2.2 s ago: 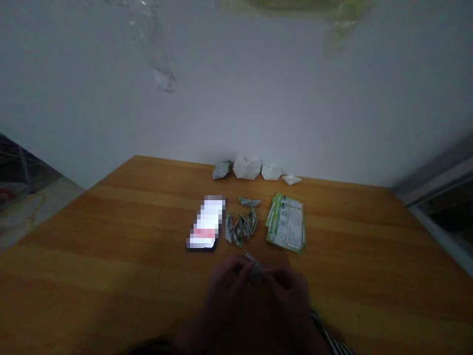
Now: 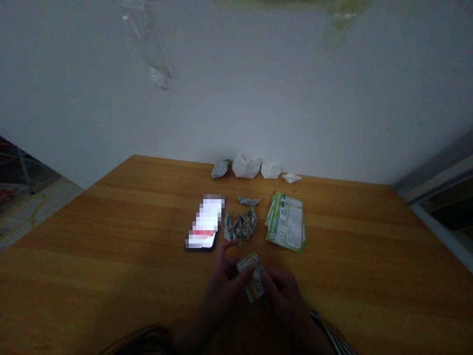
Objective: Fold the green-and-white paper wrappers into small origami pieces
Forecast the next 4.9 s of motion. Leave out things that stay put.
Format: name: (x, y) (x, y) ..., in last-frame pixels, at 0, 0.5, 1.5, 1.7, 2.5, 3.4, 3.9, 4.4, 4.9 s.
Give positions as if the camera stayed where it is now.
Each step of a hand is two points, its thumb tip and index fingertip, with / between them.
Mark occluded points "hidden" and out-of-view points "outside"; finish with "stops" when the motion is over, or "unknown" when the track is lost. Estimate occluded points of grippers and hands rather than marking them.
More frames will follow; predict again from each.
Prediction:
folded green-and-white paper wrapper: (252, 276) (255, 274) (243, 290) (251, 281) (264, 265) stops
left hand: (252, 263)/(241, 246) (251, 262)/(259, 277) (245, 277)/(252, 255) (248, 276)/(248, 248) (251, 268)/(252, 267) (246, 269)/(246, 272) (242, 254)/(250, 259) (250, 266)/(256, 277) (251, 265)/(257, 281)
right hand: (261, 274)/(258, 293) (262, 274)/(259, 290) (254, 299)/(244, 290) (262, 293)/(251, 286) (265, 275)/(271, 288) (270, 277)/(275, 288) (270, 280)/(273, 289) (269, 277)/(273, 289) (270, 275)/(275, 288)

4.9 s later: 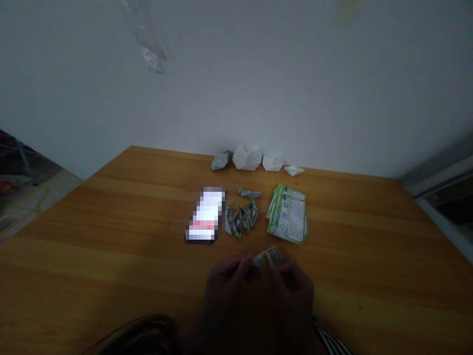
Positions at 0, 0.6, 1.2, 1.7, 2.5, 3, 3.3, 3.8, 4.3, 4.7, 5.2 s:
folded green-and-white paper wrapper: (268, 259) (266, 262) (270, 264) (272, 265) (256, 269) (256, 274) (254, 279) (254, 270) (258, 262) stops
left hand: (252, 258)/(257, 273) (253, 259)/(256, 278) (258, 262)/(259, 280) (255, 265)/(256, 283) (256, 268)/(257, 264) (246, 251)/(256, 253) (252, 268)/(249, 284) (249, 269)/(250, 280) (248, 268)/(258, 258) (249, 264)/(257, 263) (254, 269)/(257, 270)
right hand: (271, 267)/(276, 280) (271, 268)/(278, 278) (266, 268)/(278, 260) (266, 264)/(274, 239) (263, 262)/(262, 264) (270, 274)/(262, 274) (265, 280)/(253, 281) (262, 266)/(263, 279) (261, 276)/(260, 259) (265, 265)/(264, 265) (265, 275)/(267, 278)

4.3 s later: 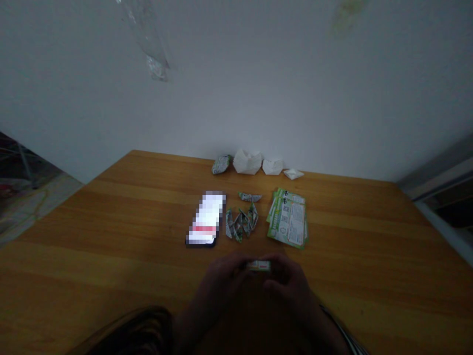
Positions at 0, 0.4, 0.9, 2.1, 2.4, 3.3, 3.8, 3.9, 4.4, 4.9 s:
folded green-and-white paper wrapper: (259, 266) (260, 268) (258, 265) (257, 280) (259, 263) (266, 265) (266, 264) (267, 265) (263, 274) (260, 263)
left hand: (249, 272)/(259, 263) (250, 269)/(258, 268) (255, 274)/(259, 275) (259, 265)/(265, 261) (259, 270)/(264, 255) (264, 282)/(275, 271) (265, 281)/(277, 268) (265, 280)/(277, 268) (258, 291)/(268, 268) (252, 266)/(257, 251)
right hand: (262, 281)/(261, 264) (266, 269)/(265, 269) (266, 280)/(268, 283) (258, 293)/(254, 262) (256, 282)/(263, 246) (266, 267)/(261, 250) (268, 267)/(263, 250) (268, 267)/(262, 250) (267, 276)/(259, 254) (268, 267)/(263, 253)

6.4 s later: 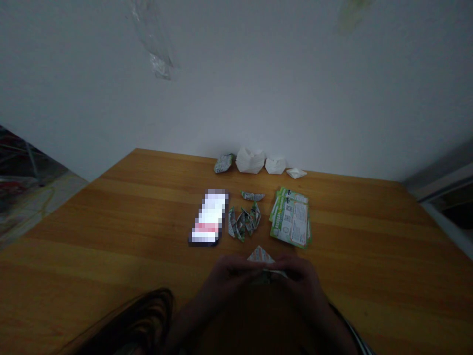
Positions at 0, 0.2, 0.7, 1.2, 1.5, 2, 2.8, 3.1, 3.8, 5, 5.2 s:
folded green-and-white paper wrapper: (262, 262) (263, 262) (264, 260) (260, 263) (262, 263) (256, 265) (249, 275) (248, 276) (260, 261) (271, 267) (273, 270)
left hand: (260, 273)/(267, 268) (258, 274)/(266, 267) (250, 253)/(250, 232) (260, 264)/(255, 243) (252, 255)/(259, 246) (259, 266)/(254, 247) (255, 262)/(254, 261) (252, 263)/(256, 259) unknown
right hand: (272, 276)/(270, 270) (274, 275)/(274, 271) (277, 261)/(277, 252) (274, 263)/(273, 255) (278, 261)/(275, 252) (267, 271)/(269, 255) (268, 291)/(270, 260) (259, 304)/(254, 276) (281, 274)/(270, 266) (279, 264)/(278, 252) (274, 265)/(273, 253)

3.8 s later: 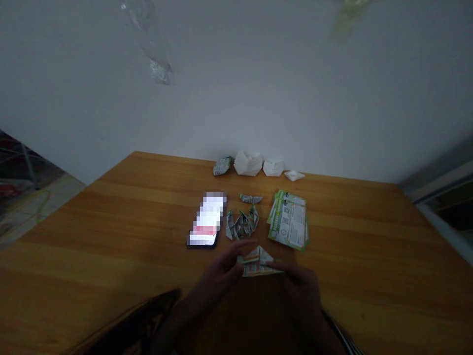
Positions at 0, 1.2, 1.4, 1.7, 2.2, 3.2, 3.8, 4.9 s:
folded green-and-white paper wrapper: (259, 263) (269, 270) (271, 272) (266, 277) (265, 273) (261, 274) (255, 279) (261, 265)
right hand: (279, 276)/(269, 268) (277, 266)/(276, 254) (273, 268)/(271, 255) (267, 270)/(271, 246) (264, 280)/(270, 245) (270, 277)/(262, 276) (265, 281)/(253, 277) (265, 273)/(265, 261)

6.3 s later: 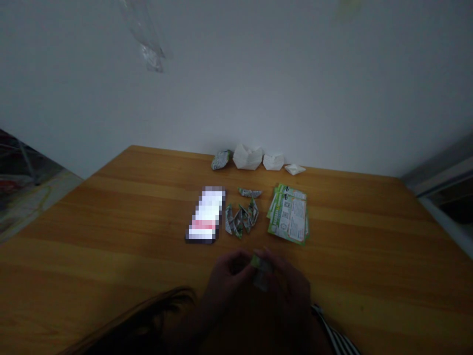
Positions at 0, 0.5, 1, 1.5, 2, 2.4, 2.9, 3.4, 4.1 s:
folded green-and-white paper wrapper: (262, 271) (259, 264) (259, 265) (265, 259) (258, 264) (259, 268) (261, 264) (262, 261) (259, 261)
left hand: (261, 266)/(258, 267) (253, 259)/(258, 253) (253, 259)/(261, 258) (253, 258)/(262, 262) (249, 266)/(255, 256) (251, 274)/(258, 270) (253, 260)/(253, 242) (250, 265)/(257, 250) (245, 260)/(249, 263)
right hand: (267, 274)/(262, 254) (268, 261)/(270, 246) (268, 261)/(262, 261) (273, 262)/(268, 263) (268, 272)/(264, 259) (271, 274)/(267, 271) (270, 261)/(268, 254) (270, 260)/(269, 253) (267, 271)/(267, 270)

